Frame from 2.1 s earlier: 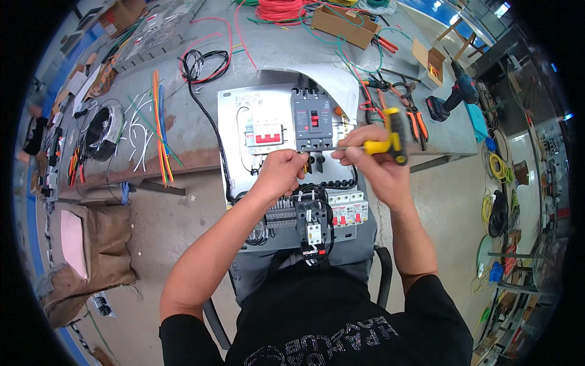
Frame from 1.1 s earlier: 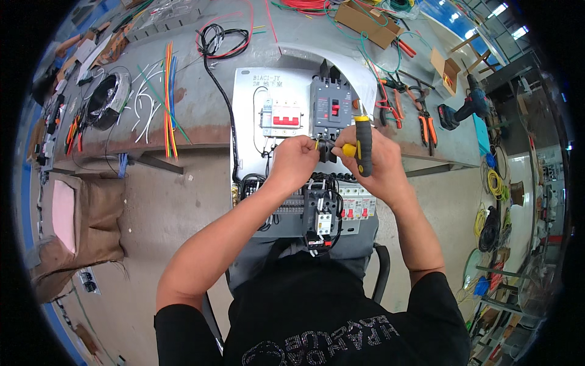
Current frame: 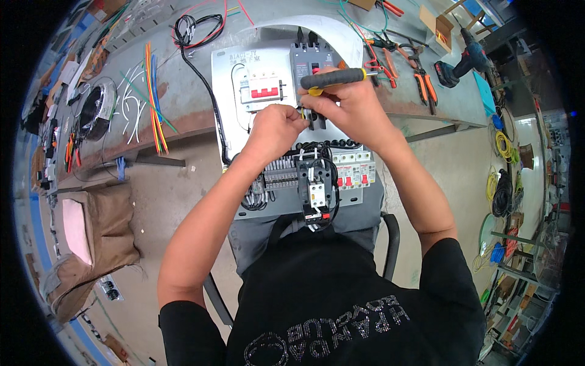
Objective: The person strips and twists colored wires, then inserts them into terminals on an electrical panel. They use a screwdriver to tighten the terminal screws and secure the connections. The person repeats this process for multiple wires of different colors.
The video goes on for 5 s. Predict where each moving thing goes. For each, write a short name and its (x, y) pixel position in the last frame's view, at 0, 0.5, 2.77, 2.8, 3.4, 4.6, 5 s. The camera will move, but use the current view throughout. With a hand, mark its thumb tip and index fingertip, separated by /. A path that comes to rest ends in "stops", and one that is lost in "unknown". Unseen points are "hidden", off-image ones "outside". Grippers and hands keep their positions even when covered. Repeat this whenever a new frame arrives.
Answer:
yellow and black T-handle hex driver: (318, 88) (314, 85) (297, 72) (296, 71) hidden (263, 99) (275, 106)
left hand: (306, 123)/(296, 127) (300, 122)/(294, 126) (299, 89)/(297, 89) (300, 89)/(300, 89) (295, 90)/(300, 92) (292, 94)/(292, 88) (291, 102)/(293, 99)
right hand: (308, 102)/(311, 90) (298, 100)/(307, 86) (331, 84)/(327, 62) (328, 79)/(330, 60) (288, 89)/(271, 63) (291, 116)/(320, 90) (304, 127)/(331, 94)

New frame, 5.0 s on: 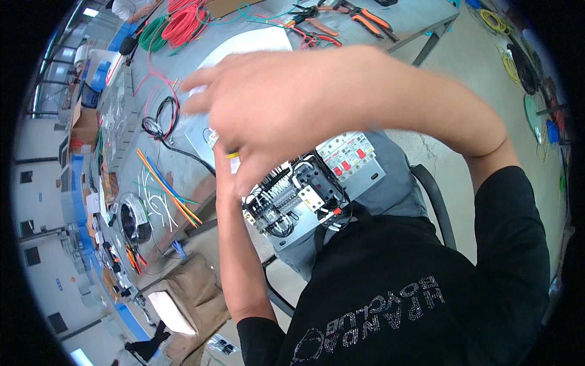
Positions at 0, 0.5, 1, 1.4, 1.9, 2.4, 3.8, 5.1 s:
yellow and black T-handle hex driver: (233, 154) (235, 121) (232, 122) (229, 124) (203, 127) (228, 127) (249, 96) (232, 127)
left hand: (254, 133)/(257, 128) (263, 131)/(260, 130) (281, 142)/(276, 149) (276, 139)/(276, 149) (281, 144)/(280, 152) (284, 143)/(280, 151) (261, 120)/(261, 115) (277, 142)/(273, 147)
right hand: (242, 169)/(252, 122) (252, 124)/(250, 100) (228, 128)/(218, 115) (248, 148)/(222, 127) (225, 129)/(220, 107) (231, 133)/(222, 116) (243, 109)/(240, 74) (259, 121)/(240, 113)

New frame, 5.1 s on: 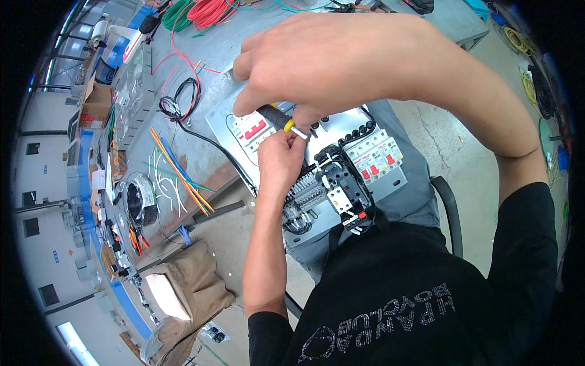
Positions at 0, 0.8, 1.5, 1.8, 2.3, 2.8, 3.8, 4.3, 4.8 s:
yellow and black T-handle hex driver: (276, 116) (245, 102) (249, 103) (267, 95) (301, 131) (271, 121) (271, 118) (413, 33) (375, 62)
left hand: (303, 136)/(298, 141) (308, 136)/(302, 137) (308, 137)/(303, 135) (313, 136)/(308, 129) (315, 142)/(312, 136) (315, 142)/(314, 140) (316, 140)/(308, 137) (316, 142)/(308, 141) (292, 120)/(288, 114)
right hand: (309, 114)/(286, 103) (255, 111)/(249, 94) (225, 130)/(242, 107) (244, 124)/(259, 94) (288, 129)/(289, 111) (265, 106)/(275, 97) (272, 114)/(267, 104) (384, 14)/(388, 18) (350, 50)/(369, 44)

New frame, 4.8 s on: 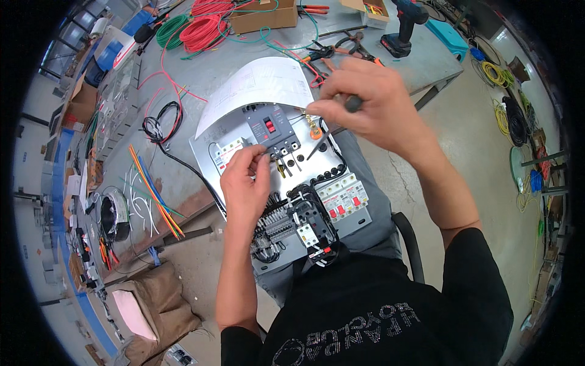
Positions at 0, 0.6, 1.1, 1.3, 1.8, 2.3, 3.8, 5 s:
yellow and black T-handle hex driver: (343, 114) (354, 97) (369, 84) (370, 62) (366, 98) (359, 186) hidden (293, 164)
short green wire: hidden hidden (339, 73) (340, 49) (310, 58) (267, 158) (319, 138) (261, 125)
left hand: (264, 159)/(261, 153) (218, 176)/(218, 173) (211, 180)/(210, 175) (229, 163)/(225, 154) (299, 76)/(295, 40) (260, 163)/(258, 149) (264, 192)/(238, 180) (159, 139)/(158, 138)
right hand: (321, 103)/(339, 96) (344, 92)/(345, 84) (353, 76)/(353, 68) (355, 49)/(356, 48) (335, 78)/(335, 72) (310, 175)/(295, 187) (276, 134)/(272, 123) (255, 145)/(257, 138)

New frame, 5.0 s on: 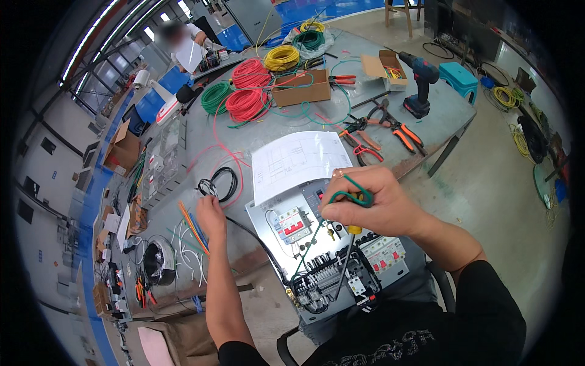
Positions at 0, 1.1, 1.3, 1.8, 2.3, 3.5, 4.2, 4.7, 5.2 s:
yellow and black T-handle hex driver: (354, 229) (337, 249) (338, 249) (341, 247) (342, 235) (339, 228) (354, 229) (364, 238) (362, 234)
short green wire: (331, 201) (308, 224) (311, 229) (302, 240) (321, 218) (314, 197) (314, 208) (323, 213) (314, 208)
silver terminal screw: hidden (265, 210) (276, 210) (284, 213) hidden hidden hidden hidden hidden
left hand: (216, 198)/(214, 197) (262, 222)/(258, 193) (273, 222)/(268, 196) (280, 227)/(281, 197) (290, 212)/(293, 189) (280, 199)/(282, 187) (291, 198)/(289, 194) (292, 202)/(290, 197) (288, 199)/(289, 191)
right hand: (327, 216)/(327, 210) (306, 245)/(317, 228) (309, 245)/(320, 231) (314, 238)/(322, 228) (314, 233)/(322, 218) (313, 211)/(302, 199) (315, 223)/(306, 203) (323, 236)/(321, 219) (322, 231)/(313, 211)

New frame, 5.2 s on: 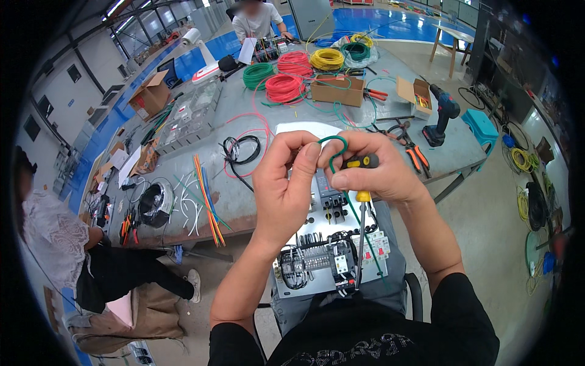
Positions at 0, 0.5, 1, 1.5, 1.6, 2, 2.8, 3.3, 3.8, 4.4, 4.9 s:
yellow and black T-handle hex driver: (364, 194) (354, 188) (373, 194) (378, 200) (377, 199) (371, 201) (368, 208) (396, 189) (380, 172) (367, 173) (370, 170)
short green wire: (333, 163) (333, 155) (374, 168) (378, 179) (375, 182) (364, 186) (342, 200) (343, 195) (345, 202) (340, 211) (335, 211)
silver terminal screw: hidden hidden (357, 146) (353, 159) (351, 161) (347, 170) (329, 190) (331, 197) (334, 199) stops
left hand: (316, 148)/(317, 145) (314, 143)/(314, 138) (350, 156)/(362, 133) (356, 169)/(356, 150) (354, 170)/(355, 154) (348, 176)/(351, 162) (330, 194)/(331, 184) (330, 198)/(335, 190) (332, 202)/(338, 191) (331, 202)/(340, 195) (342, 212)/(342, 195)
right hand: (334, 181)/(330, 167) (327, 171)/(323, 157) (356, 176)/(355, 159) (362, 187)/(362, 177) (360, 188)/(360, 179) (353, 190)/(349, 175) (352, 213)/(355, 194) (398, 189)/(398, 172) (383, 176)/(386, 164) (371, 178)/(375, 166) (368, 176)/(373, 160)

